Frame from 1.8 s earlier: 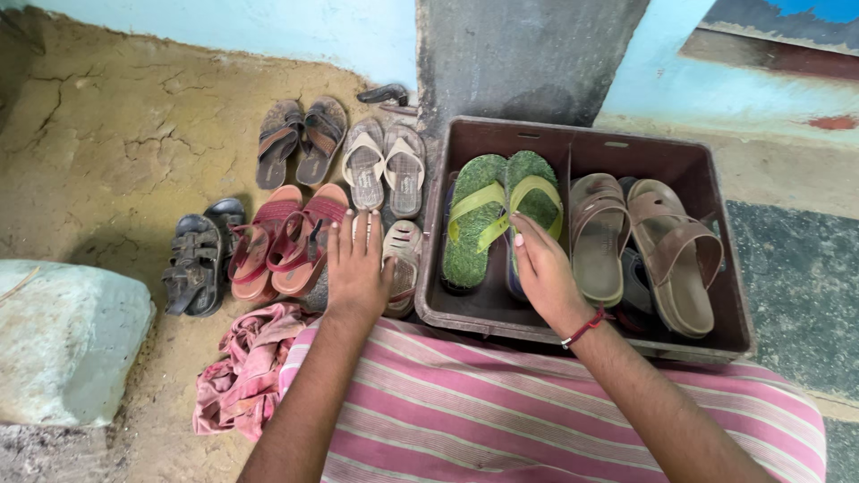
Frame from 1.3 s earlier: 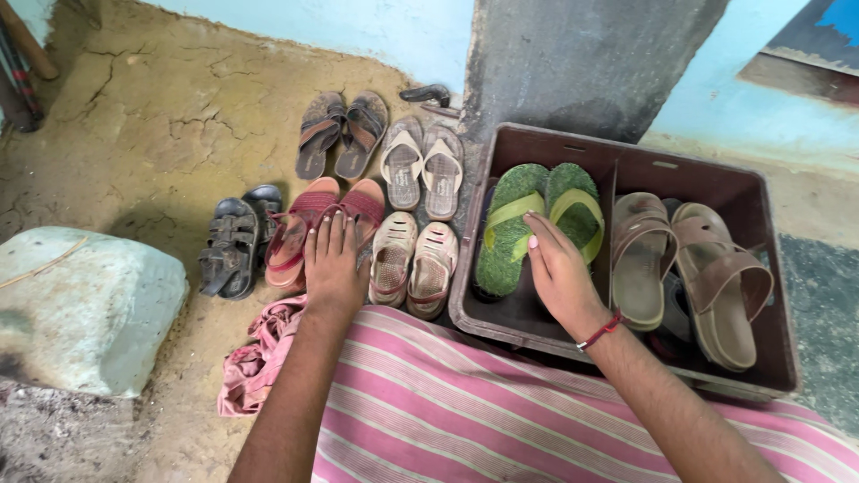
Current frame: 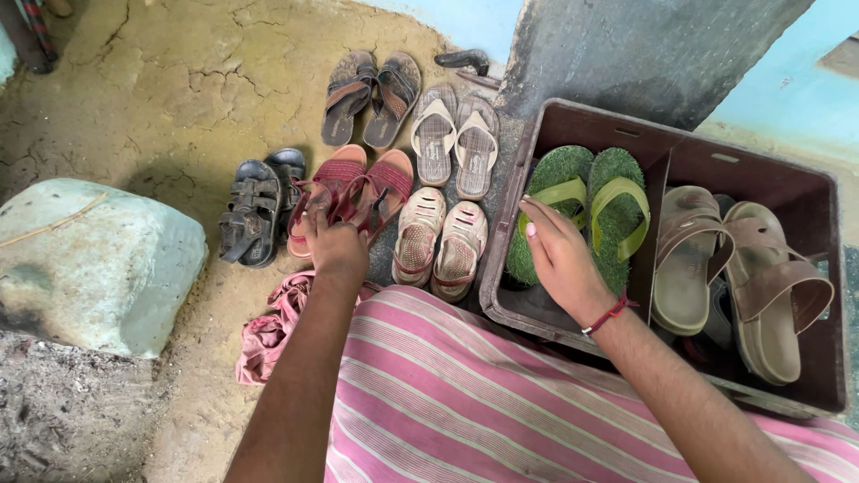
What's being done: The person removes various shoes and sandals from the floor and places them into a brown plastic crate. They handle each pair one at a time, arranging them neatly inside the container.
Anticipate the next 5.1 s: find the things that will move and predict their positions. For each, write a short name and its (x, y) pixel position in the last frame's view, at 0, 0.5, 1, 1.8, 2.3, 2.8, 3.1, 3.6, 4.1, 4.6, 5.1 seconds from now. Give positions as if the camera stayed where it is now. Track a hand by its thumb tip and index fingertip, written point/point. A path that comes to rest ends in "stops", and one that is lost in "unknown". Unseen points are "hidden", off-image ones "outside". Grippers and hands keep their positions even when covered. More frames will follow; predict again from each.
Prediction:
red strappy sandal: (380, 196) (380, 196) (381, 192) (380, 214) (427, 214) (614, 214) (583, 231) (557, 240) (614, 228) (707, 215) (661, 213)
left hand: (365, 235)/(348, 235) (364, 242)/(363, 208) (382, 246)/(370, 219) (356, 198)/(348, 182) (397, 179)/(392, 204) (550, 217)/(543, 233) (572, 270)/(559, 281) (515, 243)/(485, 210) (553, 260)/(543, 204) (623, 257)/(615, 201) (600, 270)/(596, 216)
right hand: (529, 228)/(523, 204) (532, 247)/(527, 223) (550, 255)/(544, 232) (575, 264)/(567, 242) (578, 262)/(571, 241) (588, 247)/(568, 237) (563, 249)/(532, 256) (556, 253)/(539, 249) (597, 252)/(563, 249) (678, 252)/(650, 232) (611, 267)/(614, 246)

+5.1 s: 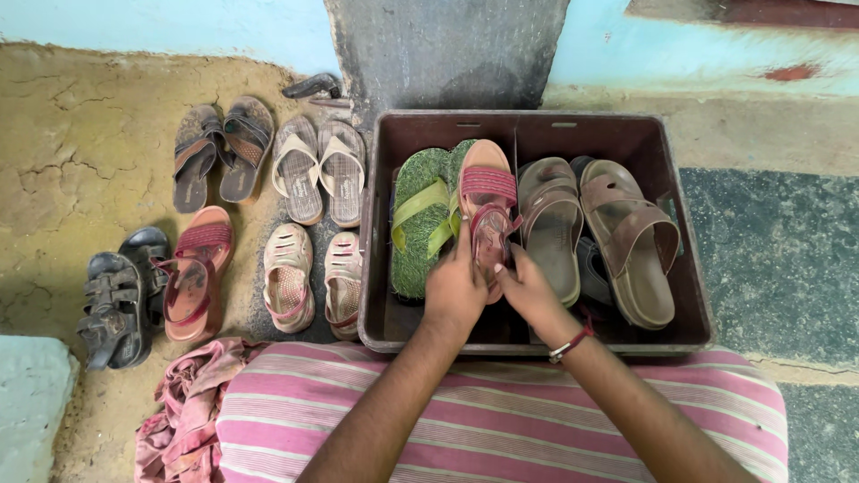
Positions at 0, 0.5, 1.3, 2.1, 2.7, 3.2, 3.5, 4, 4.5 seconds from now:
red strappy sandal: (487, 212) (492, 205) (488, 214) (486, 219) (491, 219) (485, 212) (487, 187) (487, 195) (492, 199)
left hand: (478, 271)/(460, 220) (485, 266)/(468, 219) (481, 260)/(454, 223) (468, 257)/(453, 259) (472, 244)/(471, 241) (481, 226)/(477, 214) (481, 209)/(476, 221) (473, 242)/(448, 209) (414, 258)/(395, 211)
right hand: (491, 264)/(492, 243) (507, 263)/(515, 234) (514, 260)/(510, 244) (510, 257)/(505, 248) (514, 255)/(510, 243) (534, 250)/(528, 230) (535, 251)/(529, 231) (522, 250)/(513, 234) (514, 255)/(503, 233)

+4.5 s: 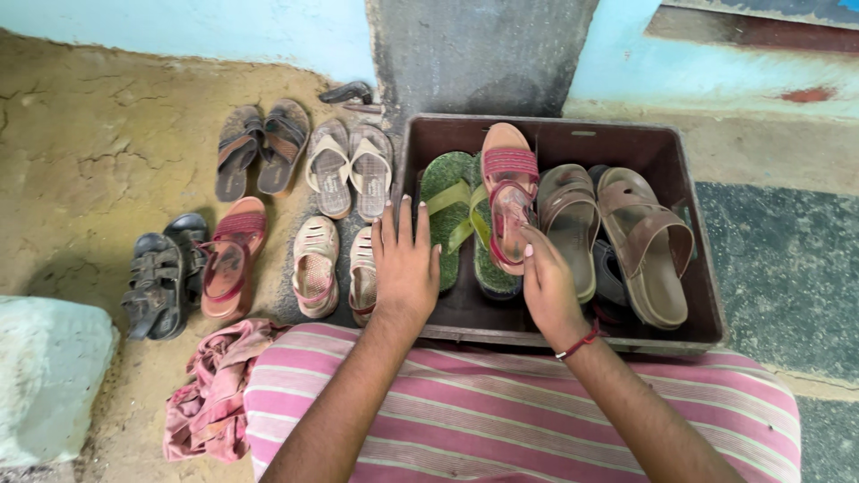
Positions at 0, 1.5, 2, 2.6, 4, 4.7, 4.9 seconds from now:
red strappy sandal: (232, 259) (232, 259) (237, 243) (241, 244) (317, 206) (478, 215) (480, 216)
left hand: (436, 250)/(421, 205) (268, 292)/(232, 260) (257, 298)/(232, 269) (260, 286)/(253, 294) (310, 250)/(323, 251) (463, 271)/(470, 280) (471, 279)/(478, 290)
right hand: (530, 248)/(520, 228) (410, 240)/(405, 222) (373, 242)/(363, 223) (376, 248)/(366, 232) (469, 266)/(458, 250) (483, 257)/(460, 264) (483, 263)/(469, 262)

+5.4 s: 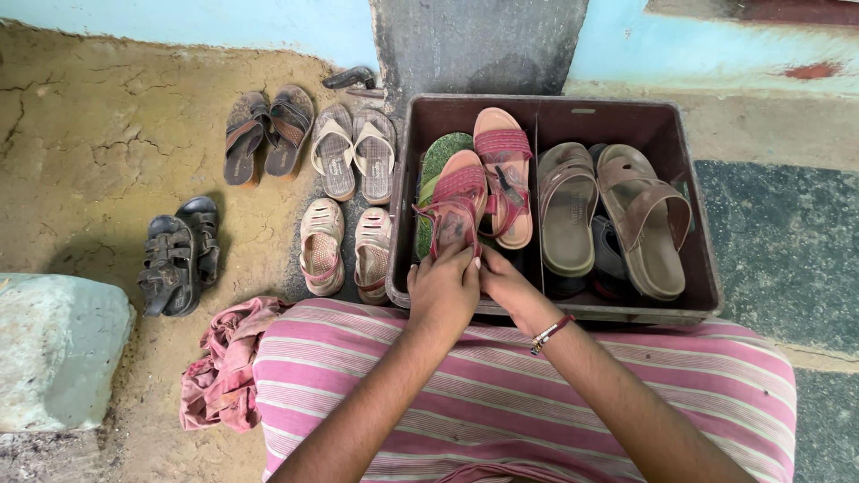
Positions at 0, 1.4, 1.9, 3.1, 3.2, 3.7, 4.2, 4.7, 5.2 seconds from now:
red strappy sandal: (456, 204) (447, 173) (449, 180) (449, 181) (449, 179) (450, 179) (451, 181) (453, 191) (453, 191)
left hand: (475, 266)/(475, 252) (452, 248)/(455, 210) (444, 252)/(450, 211) (450, 254)/(460, 205) (451, 251)/(461, 202) (453, 255)/(465, 207) (454, 257)/(466, 208) (444, 240)/(453, 194) (403, 240)/(387, 200)
right hand: (470, 262)/(462, 244) (472, 216)/(465, 200) (483, 234)/(480, 218) (503, 234)/(501, 199) (511, 236)/(503, 204) (506, 244)/(497, 206) (512, 247)/(496, 208) (528, 221)/(522, 206) (507, 233)/(499, 219)

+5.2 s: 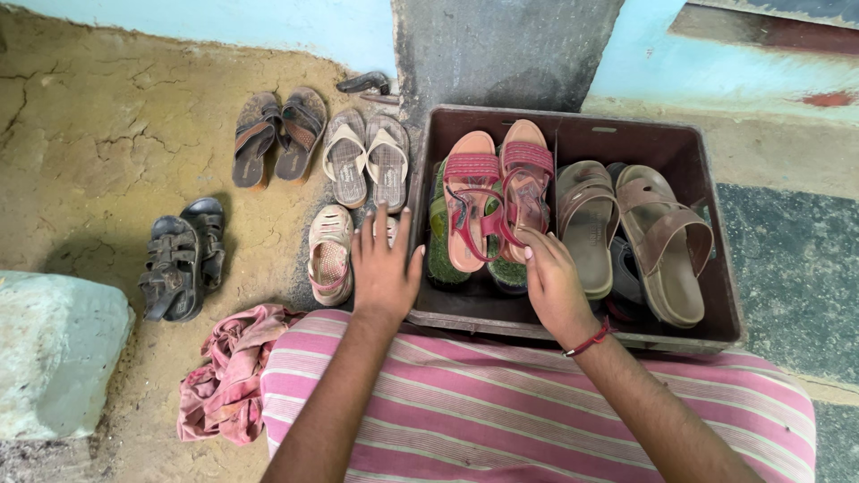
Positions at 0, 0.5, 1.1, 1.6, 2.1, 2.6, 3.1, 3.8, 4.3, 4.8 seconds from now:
cream slotted shoe: (330, 255) (330, 255) (328, 254) (328, 250) (327, 245) (332, 216) (443, 205) (520, 212) (520, 234) (507, 259)
left hand: (418, 250)/(403, 209) (346, 265)/(327, 231) (334, 279)/(321, 270) (337, 285)/(325, 290) (320, 280)/(310, 272) (307, 245)/(310, 250) (400, 248)/(407, 235) (484, 282)/(500, 245) (494, 273)/(509, 240) (442, 264)/(448, 232)
right hand: (528, 250)/(519, 235) (483, 258)/(477, 240) (426, 250)/(418, 234) (427, 256)/(418, 242) (445, 262)/(437, 250) (468, 244)/(462, 232) (507, 218)/(482, 220) (531, 236)/(517, 220) (548, 243)/(540, 221) (545, 257)/(531, 234)

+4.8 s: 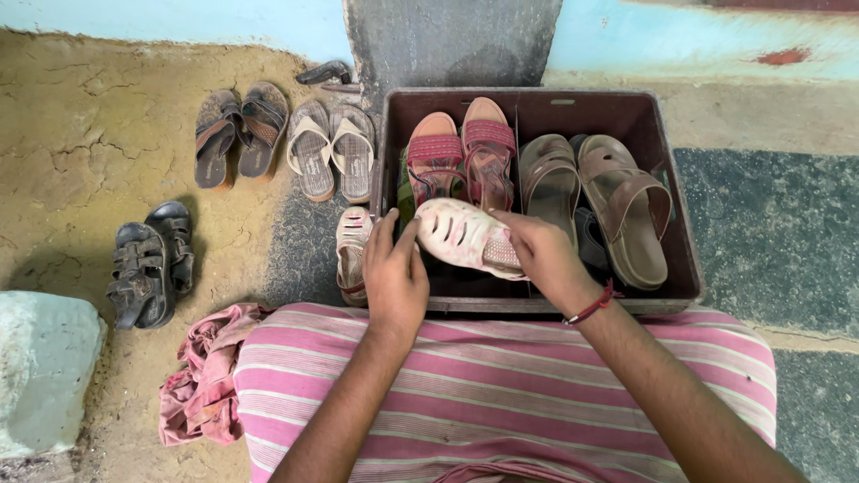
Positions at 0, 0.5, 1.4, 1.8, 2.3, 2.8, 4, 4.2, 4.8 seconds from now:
cream slotted shoe: (472, 239) (449, 266) (441, 275) (444, 275) (447, 278) (445, 278) (458, 279) (449, 277) (432, 284)
left hand: (410, 249)/(413, 217) (410, 273)/(416, 237) (423, 283)/(424, 282) (426, 264)/(422, 243) (432, 272)/(422, 236) (436, 272)/(418, 238) (415, 252)/(410, 225) (390, 249)/(379, 219) (334, 252)/(322, 237)
right hand: (511, 234)/(496, 212) (477, 280)/(452, 244) (479, 272)/(444, 259) (476, 273)/(438, 258) (477, 271)/(445, 260) (471, 275)/(451, 266) (488, 264)/(474, 253) (489, 264)/(474, 253) (457, 251)/(442, 235)

